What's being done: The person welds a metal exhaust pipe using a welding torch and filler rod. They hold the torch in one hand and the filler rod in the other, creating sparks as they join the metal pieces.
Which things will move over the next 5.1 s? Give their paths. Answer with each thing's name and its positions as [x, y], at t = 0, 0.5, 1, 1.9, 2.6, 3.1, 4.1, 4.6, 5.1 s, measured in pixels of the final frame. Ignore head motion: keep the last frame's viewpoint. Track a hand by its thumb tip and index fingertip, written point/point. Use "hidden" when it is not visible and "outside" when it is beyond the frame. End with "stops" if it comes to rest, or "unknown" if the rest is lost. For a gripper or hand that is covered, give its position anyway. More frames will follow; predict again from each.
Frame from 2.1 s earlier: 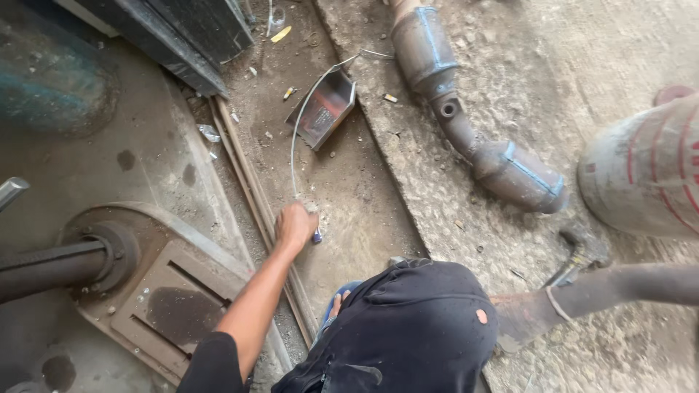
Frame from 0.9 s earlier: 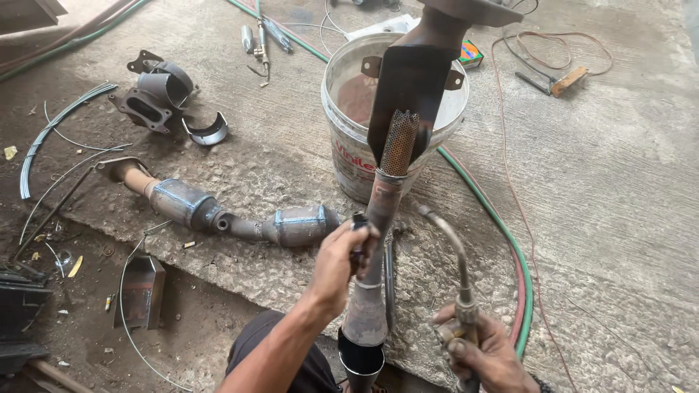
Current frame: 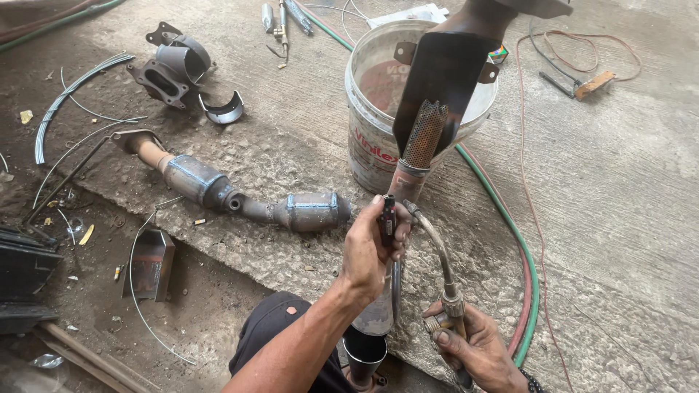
gas welding torch: [453, 303] [444, 306] [449, 296] [447, 276] [511, 232] [507, 225] [503, 221] [500, 224] [494, 223]
bent wire filler rod: [131, 275] [131, 275] [131, 275] [125, 271] [126, 242] [155, 193] [316, 174] [326, 180] [324, 181]
small purple lighter: [388, 219] [386, 227] [375, 228] [249, 369] hidden hidden hidden hidden hidden
left hand: [379, 199]/[407, 219] [382, 199]/[394, 218] [366, 206]/[390, 228] [157, 304]/[149, 302] [126, 290]/[123, 283] [131, 267]/[127, 246] [273, 225]/[269, 210] [284, 224]/[283, 212] [281, 227]/[279, 216]
right hand: [435, 333]/[427, 315] [427, 334]/[419, 318] [437, 335]/[427, 318] [411, 303]/[414, 264] [491, 284]/[492, 261] [517, 256]/[496, 267] [512, 250]/[492, 253] [511, 249]/[491, 261] [503, 247]/[503, 271]

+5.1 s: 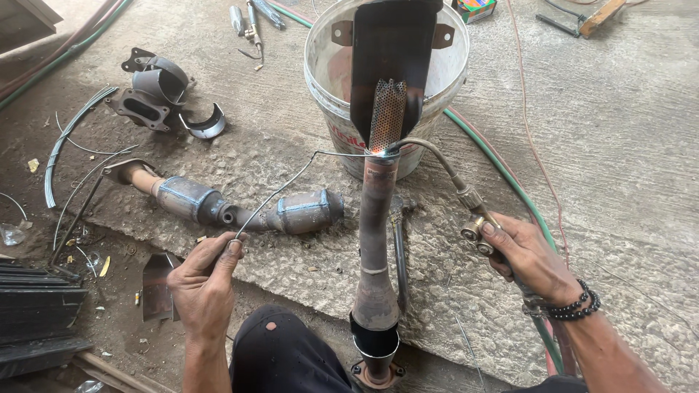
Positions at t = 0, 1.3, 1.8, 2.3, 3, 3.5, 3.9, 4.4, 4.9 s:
right hand: [483, 228]/[489, 252] [479, 227]/[480, 249] [480, 231]/[476, 249] [478, 229]/[477, 250] [478, 228]/[474, 249] [479, 228]/[475, 249] [477, 228]/[481, 253] [478, 229]/[470, 246] [476, 225]/[485, 251]

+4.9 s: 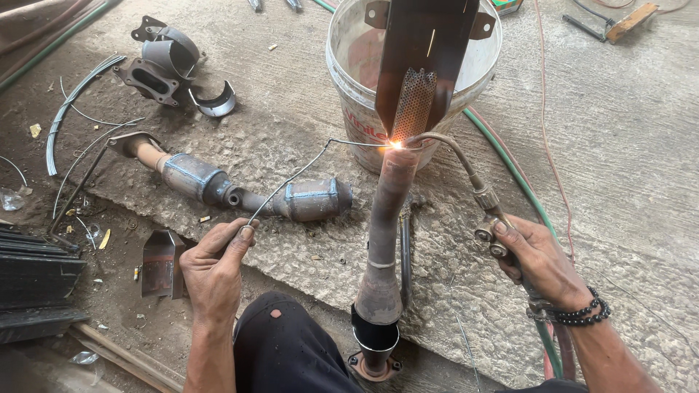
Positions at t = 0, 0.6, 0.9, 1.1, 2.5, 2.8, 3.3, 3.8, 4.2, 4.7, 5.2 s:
gas welding torch: [488, 201] [488, 201] [489, 201] [489, 201] [490, 201] [491, 202] [490, 201] [490, 200] [490, 199] [489, 200] [536, 198]
bent wire filler rod: [298, 174] [299, 173] [300, 173] [300, 173] [299, 174] [300, 174] [302, 175] [300, 175] [295, 173] [298, 174] [236, 219]
left hand: [252, 229]/[250, 218] [251, 231]/[250, 219] [253, 231]/[251, 218] [253, 231]/[251, 218] [254, 231]/[252, 218] [255, 230]/[254, 218] [257, 230]/[257, 218] [255, 232]/[255, 219] [253, 231]/[252, 218] [255, 230]/[253, 218] [215, 253]/[217, 241]
right hand: [495, 226]/[501, 254] [498, 229]/[498, 254] [497, 228]/[496, 253] [497, 228]/[493, 253] [498, 228]/[500, 255] [498, 225]/[502, 254] [498, 226]/[503, 254] [497, 225]/[501, 252] [498, 224]/[495, 249] [498, 227]/[492, 250] [551, 235]/[523, 245]

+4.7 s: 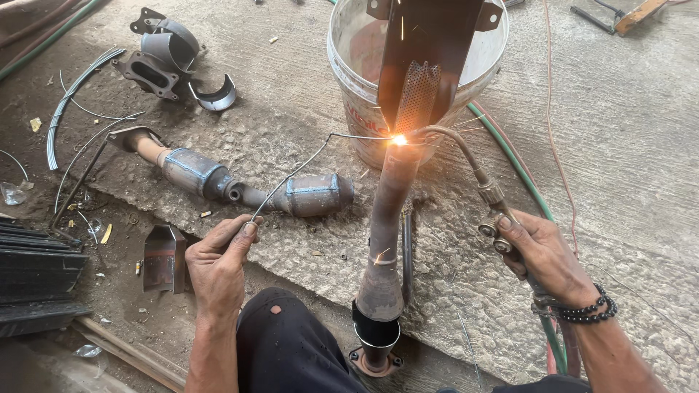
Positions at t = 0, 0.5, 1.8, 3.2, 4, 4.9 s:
gas welding torch: [494, 196] [543, 195] [454, 238] [457, 240] stops
bent wire filler rod: [298, 169] [236, 214] [254, 259] stops
left hand: [255, 227]/[253, 215] [216, 249]/[218, 237] [439, 57]/[443, 51] [420, 58]/[419, 67] [423, 60]/[421, 66] [428, 52]/[431, 59]
right hand: [503, 225]/[496, 248] [558, 234]/[527, 243] [446, 258]/[453, 258] [446, 252]/[458, 256] [447, 252]/[458, 256] [452, 252]/[461, 256]

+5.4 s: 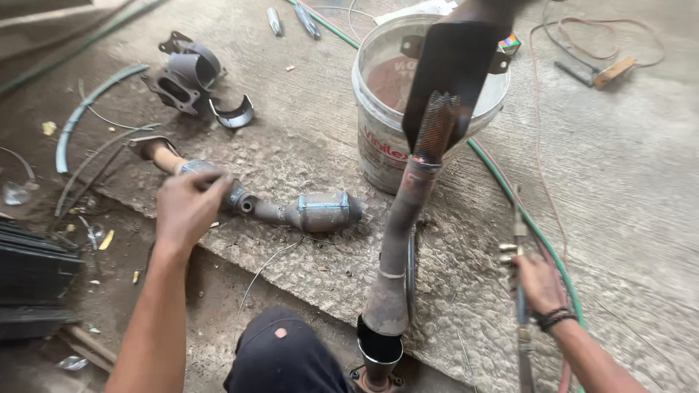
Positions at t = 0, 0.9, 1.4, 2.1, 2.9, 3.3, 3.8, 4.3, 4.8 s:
gas welding torch: [520, 242] [550, 240] [514, 220] [519, 193] [538, 179] [528, 180] [524, 172] [519, 172] [518, 173]
bent wire filler rod: [262, 269] [272, 267] [260, 278] [232, 239] [387, 254] [459, 209] [474, 192] [470, 192] [468, 195]
left hand: [238, 184]/[235, 179] [248, 299]/[251, 289] [254, 296]/[261, 296] [200, 306]/[189, 295] [388, 350]/[363, 339] [465, 282]/[461, 282] [471, 255]/[466, 247] [466, 255]/[464, 247] [465, 254]/[462, 247]
right hand: [505, 260]/[505, 267] [534, 281]/[526, 257] [515, 251]/[496, 244] [570, 222]/[535, 186] [572, 186]/[565, 211] [554, 191]/[535, 207] [542, 184]/[551, 204] [537, 185]/[554, 201] [536, 186]/[553, 200]

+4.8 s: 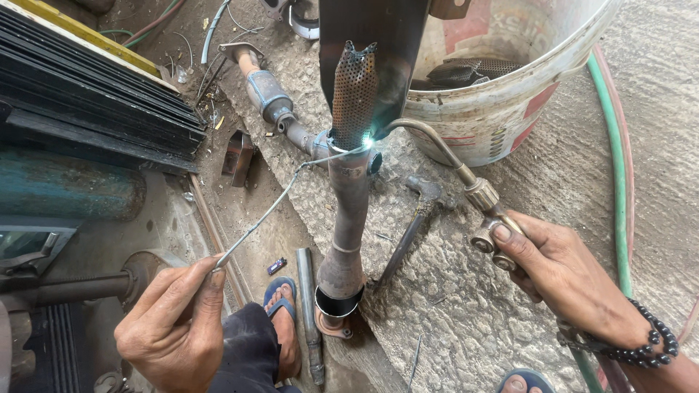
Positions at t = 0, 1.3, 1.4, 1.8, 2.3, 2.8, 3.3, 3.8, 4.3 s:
left hand: [221, 267]/[213, 259] [220, 273]/[217, 269] stops

